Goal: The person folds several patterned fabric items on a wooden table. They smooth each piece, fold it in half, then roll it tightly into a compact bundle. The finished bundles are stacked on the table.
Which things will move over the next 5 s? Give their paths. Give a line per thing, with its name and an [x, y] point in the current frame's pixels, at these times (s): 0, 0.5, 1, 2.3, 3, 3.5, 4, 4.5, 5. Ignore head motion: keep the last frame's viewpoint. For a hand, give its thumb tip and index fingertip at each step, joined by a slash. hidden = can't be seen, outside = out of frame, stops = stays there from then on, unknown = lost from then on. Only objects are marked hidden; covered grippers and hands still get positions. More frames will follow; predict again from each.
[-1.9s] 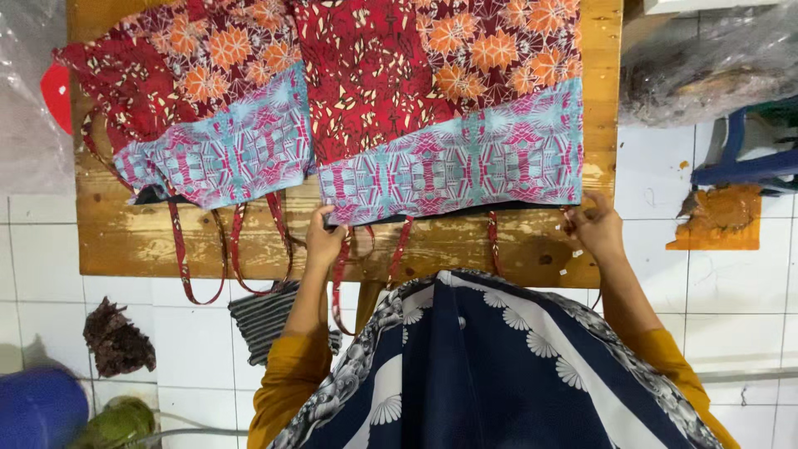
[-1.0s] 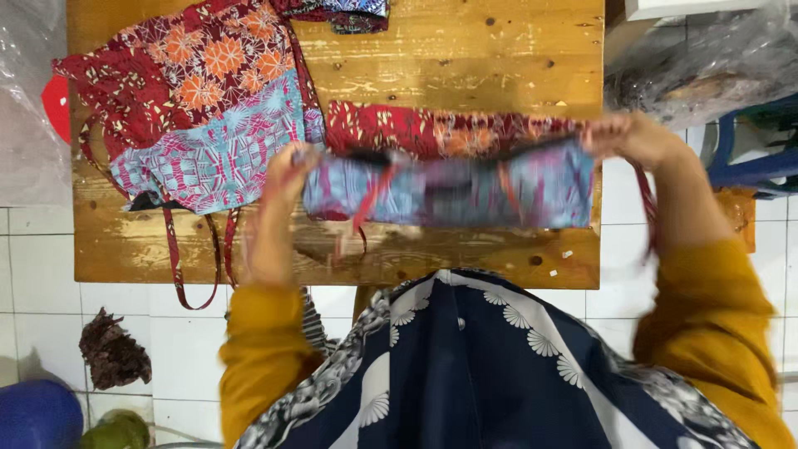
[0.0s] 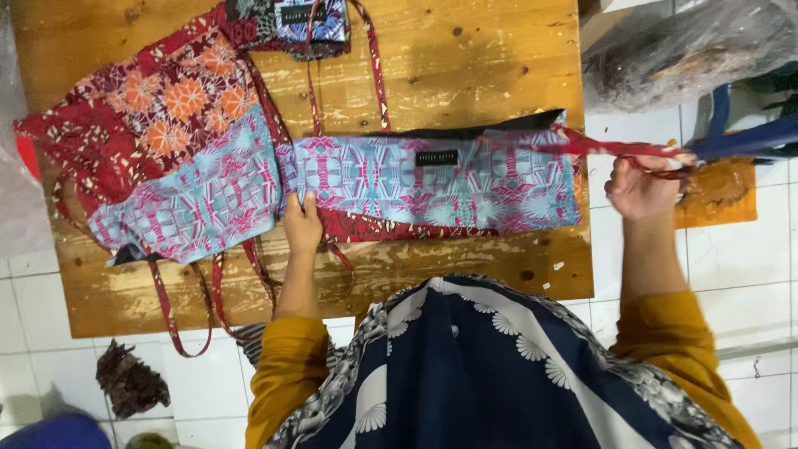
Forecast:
red, orange and blue patchwork tote bag: [434, 181] [434, 192] [446, 194] [429, 313] [444, 211] [480, 232] [462, 165] [455, 188] [448, 220]
left hand: [311, 191]/[303, 193] [308, 189]/[304, 197] [322, 182]/[293, 167] [382, 303]/[438, 267] [333, 216]/[332, 191] [158, 226]/[186, 206] [45, 268]/[56, 251] [349, 299]/[350, 286] [310, 35]/[286, 4]
right hand: [631, 160]/[621, 144] [562, 156]/[567, 163] [565, 154]/[563, 153] [499, 183]/[499, 125] [552, 161]/[554, 156] outside/[784, 147] outside [592, 246]/[585, 243] [566, 22]/[570, 11]

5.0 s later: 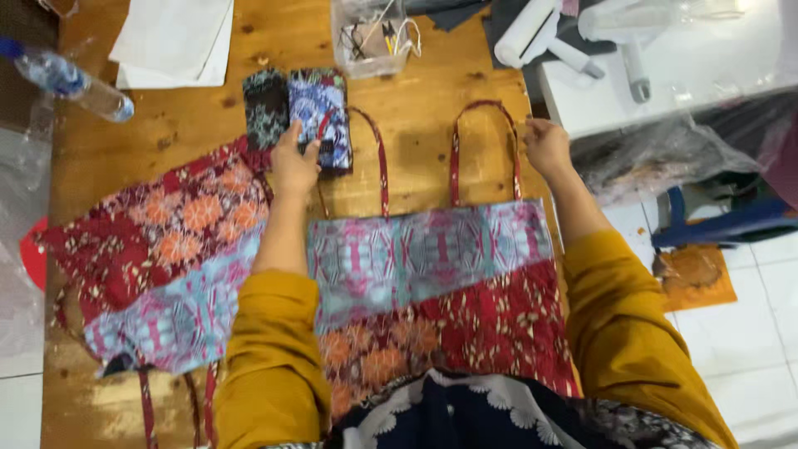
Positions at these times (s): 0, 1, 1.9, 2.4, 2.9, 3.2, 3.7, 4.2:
red, orange and blue patchwork tote bag: [436, 299] [442, 289] [429, 270] [434, 276] [437, 272] [437, 260] [432, 249] [438, 261]
left hand: [316, 144]/[298, 121] [336, 325]/[350, 295] [341, 372]/[338, 337] [312, 382]/[318, 377] [293, 293]/[299, 291] [299, 261]/[302, 261] [381, 235]/[402, 223] [451, 243]/[463, 239]
right hand: [527, 133]/[530, 125] [543, 324]/[520, 303] [531, 350]/[523, 316] [576, 344]/[559, 329] [578, 257]/[577, 256] [558, 233]/[557, 233] [542, 219]/[542, 215] [552, 265]/[557, 271]

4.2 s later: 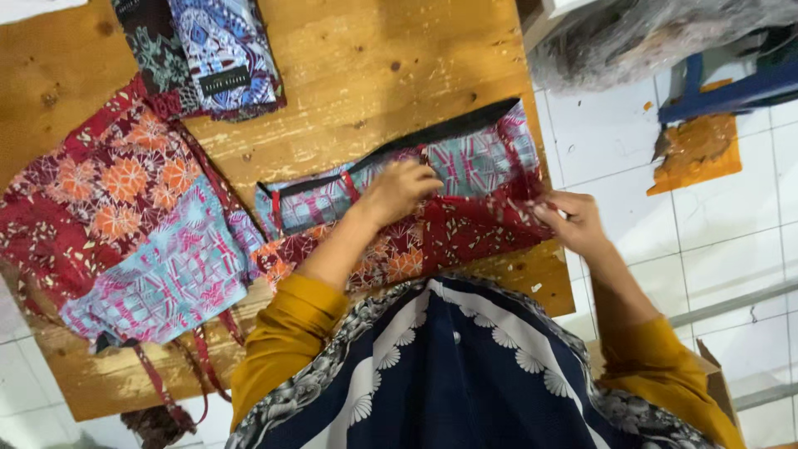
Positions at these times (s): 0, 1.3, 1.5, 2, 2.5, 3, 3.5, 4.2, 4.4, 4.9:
red, orange and blue patchwork tote bag: [411, 215] [411, 204] [422, 199] [426, 195] [419, 193] [412, 196] [405, 178] [405, 166] [418, 142] [399, 141]
left hand: [424, 192]/[437, 185] [437, 178]/[449, 153] [433, 166]/[429, 170] [369, 241]/[343, 210] [305, 257]/[298, 265] [286, 231]/[277, 231] [365, 221]/[353, 194] [357, 216]/[347, 190] [337, 231]/[313, 202] [349, 252]/[335, 253]
right hand: [538, 209]/[543, 215] [517, 123]/[514, 120] [518, 86]/[519, 85] [501, 75]/[510, 78] [507, 74]/[516, 71] [498, 76]/[510, 81] [501, 74]/[515, 65] [433, 111]/[434, 77] [417, 85]/[407, 49] [354, 170]/[346, 135]

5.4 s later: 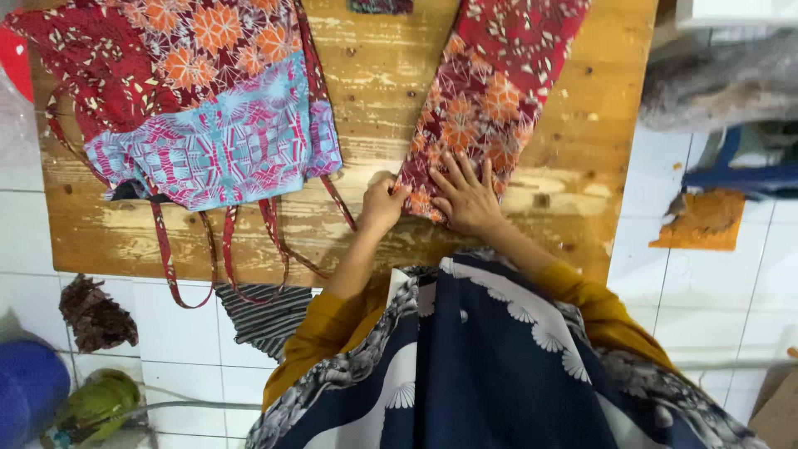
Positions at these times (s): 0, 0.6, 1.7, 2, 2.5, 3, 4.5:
red, orange and blue patchwork tote bag: [490, 81] [471, 105] [473, 96] [487, 83] [485, 89] [490, 100] [477, 86]
left hand: [407, 192]/[397, 194] [446, 209]/[435, 171] [432, 199]/[425, 167] [410, 195]/[398, 163] [414, 227]/[426, 202] [411, 186]/[422, 168] [425, 158]/[411, 148]
right hand: [432, 207]/[432, 174] [438, 185]/[439, 155] [463, 125]/[464, 88] [451, 245]/[447, 206] [480, 224]/[481, 203] [481, 235]/[485, 216] [484, 207]/[465, 175]

